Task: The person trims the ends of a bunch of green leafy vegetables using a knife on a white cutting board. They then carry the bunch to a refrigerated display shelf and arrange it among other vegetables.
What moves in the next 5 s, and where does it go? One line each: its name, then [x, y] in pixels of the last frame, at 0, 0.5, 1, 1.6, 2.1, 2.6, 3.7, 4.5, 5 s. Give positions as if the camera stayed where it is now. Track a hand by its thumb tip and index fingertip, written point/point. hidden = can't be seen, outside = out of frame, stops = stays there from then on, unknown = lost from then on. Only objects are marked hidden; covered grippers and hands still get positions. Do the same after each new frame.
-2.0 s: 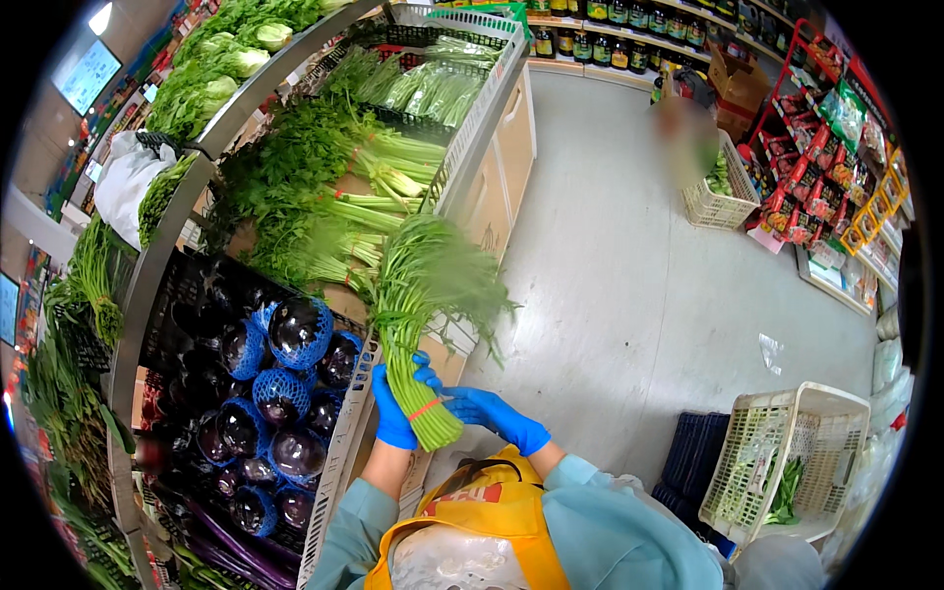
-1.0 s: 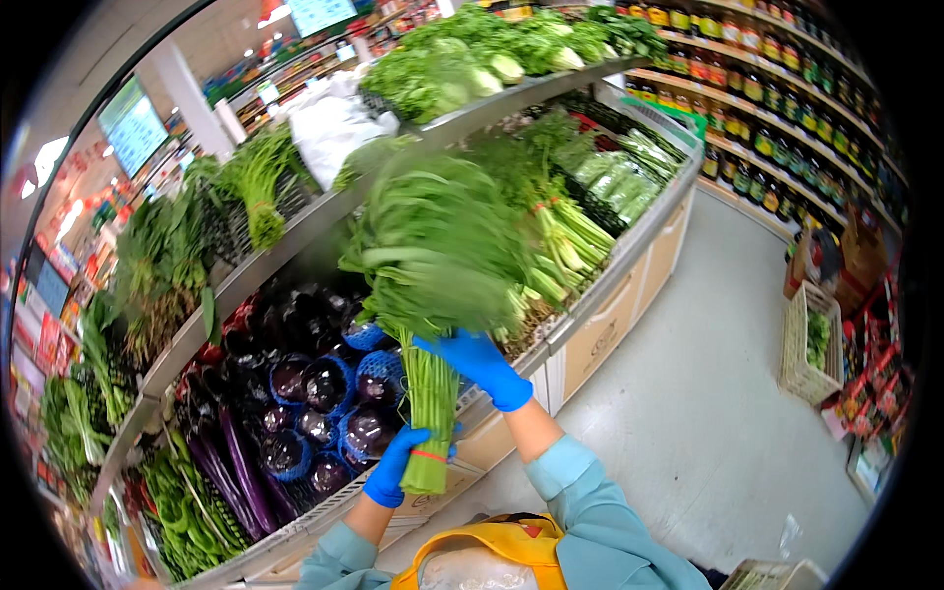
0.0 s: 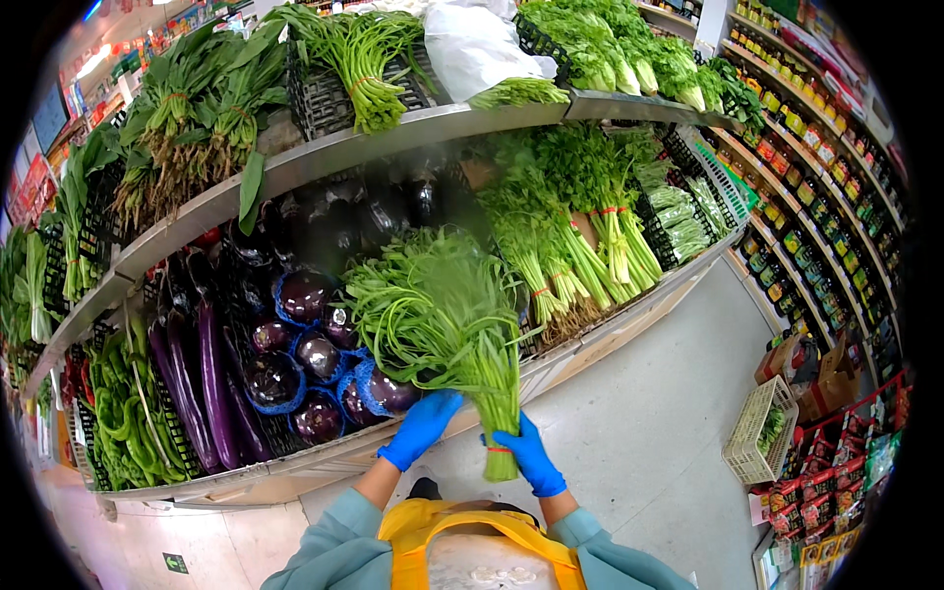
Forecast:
bunch of water spinach with red band: [469, 347] [476, 329] [494, 334] [496, 331] [553, 313] [593, 313] [450, 307] [574, 328] [566, 321]
left hand: [461, 407]/[456, 395] [458, 374]/[463, 370] [449, 324]/[470, 313] [529, 383]/[533, 361] [596, 368]/[600, 345] [585, 401]/[569, 354] [469, 359]/[471, 346] [538, 387]/[527, 345] [580, 343]/[530, 277]
right hand: [495, 434]/[496, 408] [537, 424]/[528, 396] [545, 433]/[537, 402] [548, 430]/[574, 385] [550, 411]/[601, 376] [590, 350]/[585, 329] [500, 410]/[499, 371] [578, 349]/[572, 333] [548, 373]/[547, 341]

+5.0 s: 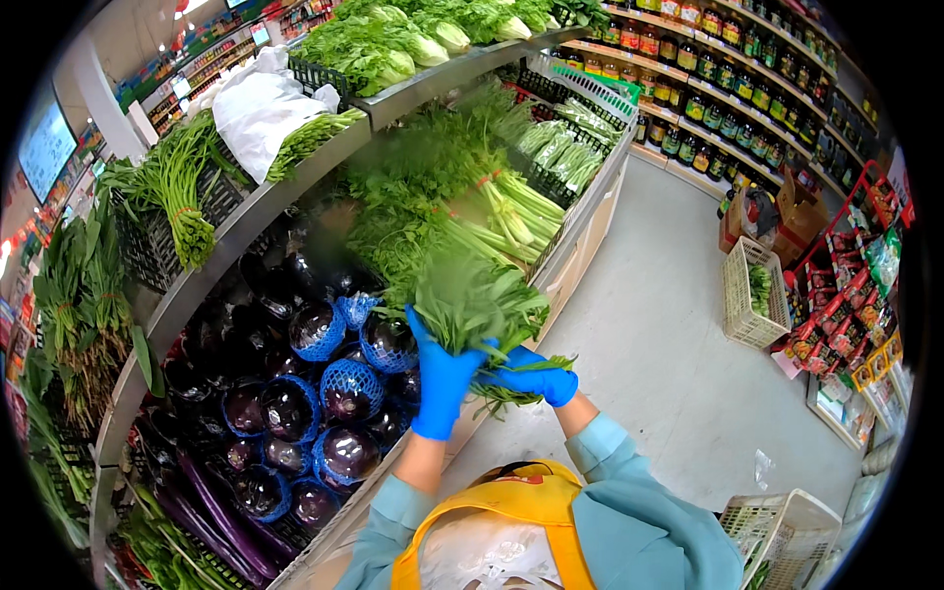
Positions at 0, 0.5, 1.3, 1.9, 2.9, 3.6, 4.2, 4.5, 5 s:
bunch of water spinach with red band: [475, 324] [489, 326] [482, 292] [370, 355] [462, 292] [403, 359] [438, 312] [472, 325] [550, 306]
left hand: [491, 344]/[418, 302] [472, 322]/[466, 300] [491, 374]/[440, 344] [410, 390]/[426, 372] [488, 345]/[493, 329] [457, 382]/[463, 370] [477, 370]/[480, 364] [512, 340]/[522, 333] [497, 378]/[475, 328]
right hand: [485, 379]/[472, 347] [484, 361]/[479, 338] [515, 277]/[498, 260] [434, 383]/[431, 355] [512, 375]/[498, 352] [505, 398]/[490, 354] [510, 356]/[489, 348] [533, 361]/[501, 365] [523, 326]/[516, 310]

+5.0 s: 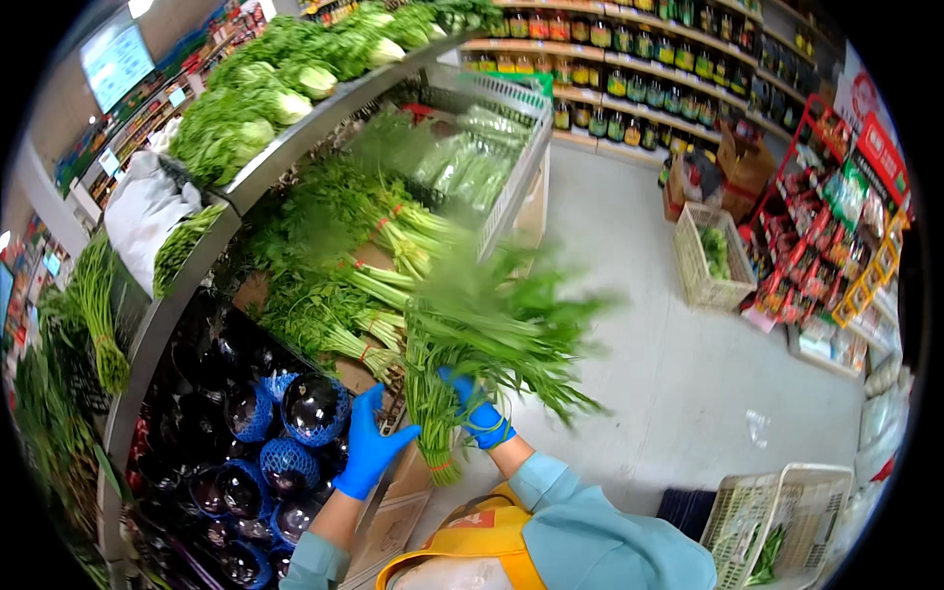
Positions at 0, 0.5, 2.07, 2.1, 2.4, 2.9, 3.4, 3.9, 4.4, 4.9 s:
bunch of water spinach with red band: [465, 347] [429, 388] [287, 361] [271, 360] [279, 442] [242, 398] [262, 431] [359, 342] [393, 323] [283, 451]
left hand: [417, 435]/[387, 388] [388, 437]/[382, 403] [334, 413]/[339, 391] [331, 410]/[335, 387] [310, 433]/[319, 408] [289, 423]/[288, 397] [303, 447]/[311, 425] [387, 408]/[367, 365] [396, 416]/[385, 373] [314, 477]/[321, 451]
right hand: [438, 375]/[431, 357] [433, 415]/[422, 402] [371, 421]/[345, 372] [368, 417]/[336, 363] [375, 466]/[332, 396] [338, 422]/[289, 386] [359, 478]/[333, 427] [392, 423]/[384, 407] [410, 346]/[390, 340] [301, 455]/[282, 419]

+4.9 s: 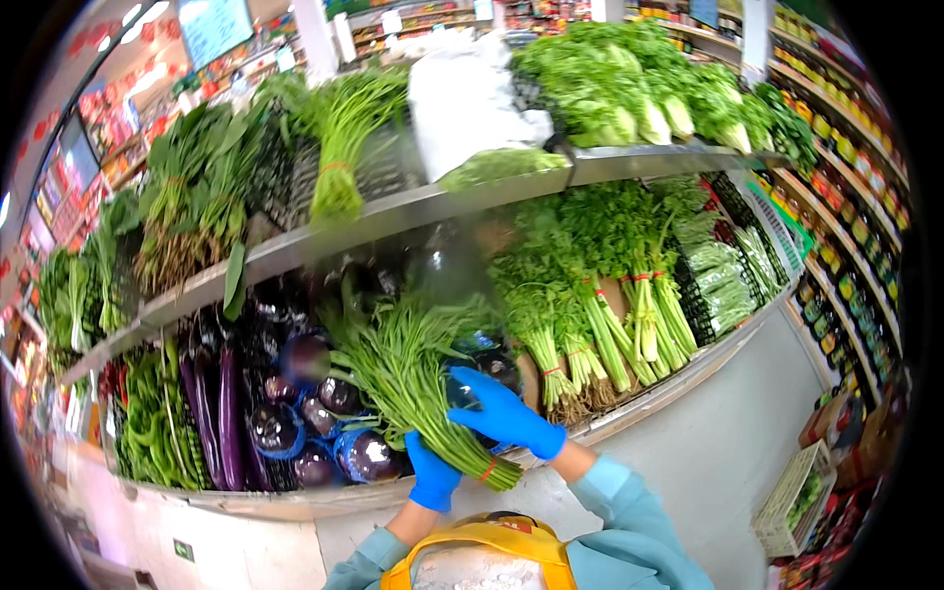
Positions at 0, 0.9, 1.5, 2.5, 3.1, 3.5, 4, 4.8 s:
bunch of water spinach with red band: [416, 386] [483, 358] [498, 359] [528, 366] [453, 342] [487, 386] [480, 363] [489, 351]
left hand: [422, 428]/[448, 413] [517, 442]/[526, 417] [483, 440]/[488, 424] [476, 422]/[480, 382] [476, 389]/[491, 377] [492, 412]/[511, 399] [493, 379]/[518, 373] [513, 445]/[512, 411]
right hand: [451, 420]/[454, 372] [504, 434]/[545, 390] [485, 419]/[502, 376] [568, 368]/[545, 346] [480, 383]/[499, 325] [510, 485]/[502, 454] [513, 466]/[547, 414] [502, 423]/[532, 387]

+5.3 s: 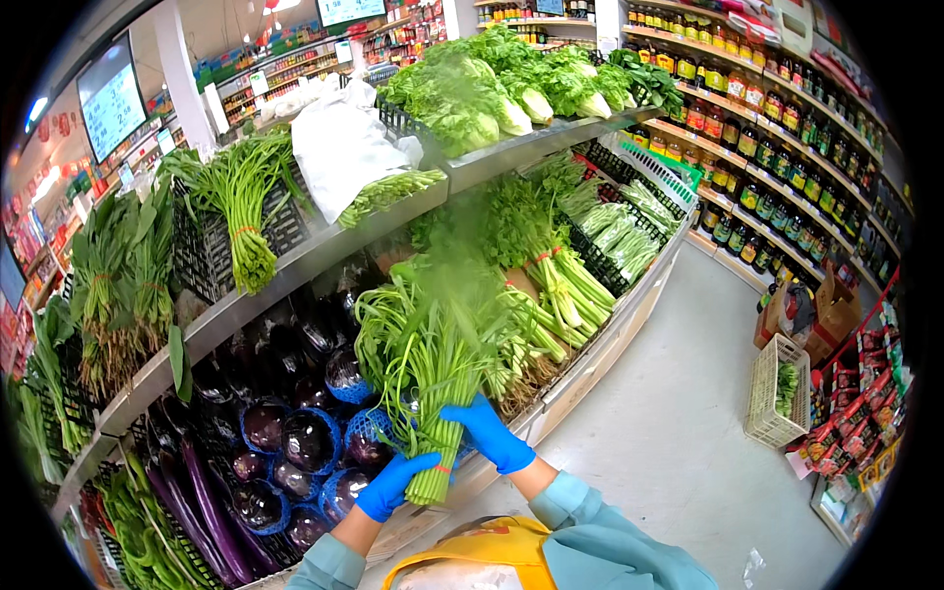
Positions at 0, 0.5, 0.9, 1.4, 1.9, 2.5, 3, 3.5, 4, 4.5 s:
bunch of water spinach with red band: [440, 369] [499, 333] [534, 331] [517, 178] [229, 181] [226, 191] [219, 183] [229, 196] [227, 199] [235, 196]
left hand: [436, 455]/[442, 442] [478, 421]/[470, 388] [477, 423]/[470, 372] [468, 307]/[455, 261] [207, 208]/[232, 208] [205, 217]/[216, 229] [204, 221]/[211, 235] [232, 244]/[233, 242] [239, 245]/[240, 240] [224, 241]/[217, 243]
right hand: [443, 413]/[437, 386] [506, 329]/[474, 317] [533, 313]/[511, 292] [485, 165]/[458, 148] [282, 238]/[277, 251] [378, 374]/[359, 372] [352, 330]/[332, 326] [260, 252]/[277, 228] [260, 257]/[273, 215] [361, 295]/[342, 260]

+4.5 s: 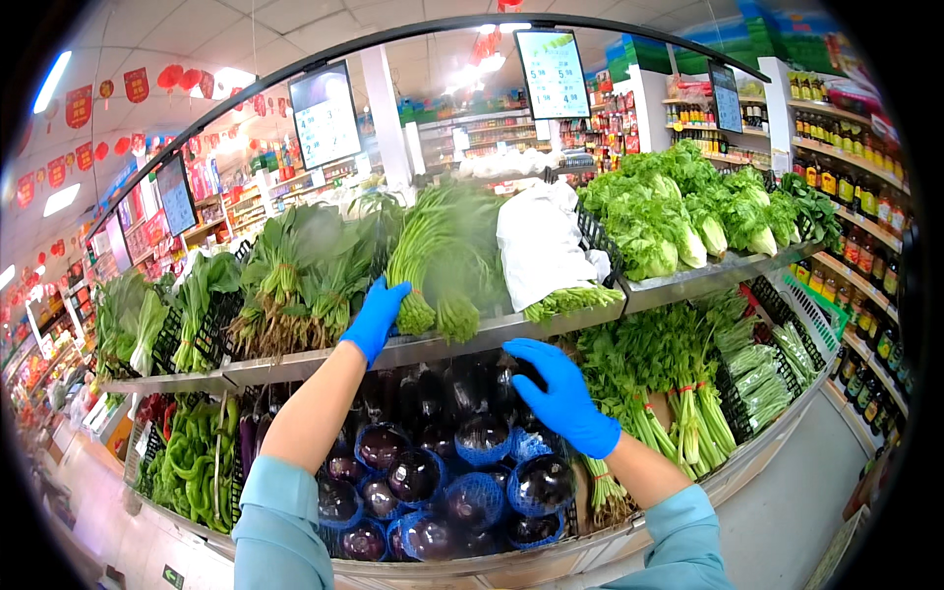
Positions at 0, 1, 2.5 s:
bunch of water spinach with red band: [428, 251] [410, 266] [410, 266]
left hand: [406, 285]/[398, 282] [322, 483]/[306, 459] outside
right hand: [518, 380]/[512, 346] [562, 484]/[553, 475] [400, 565]/[394, 562]

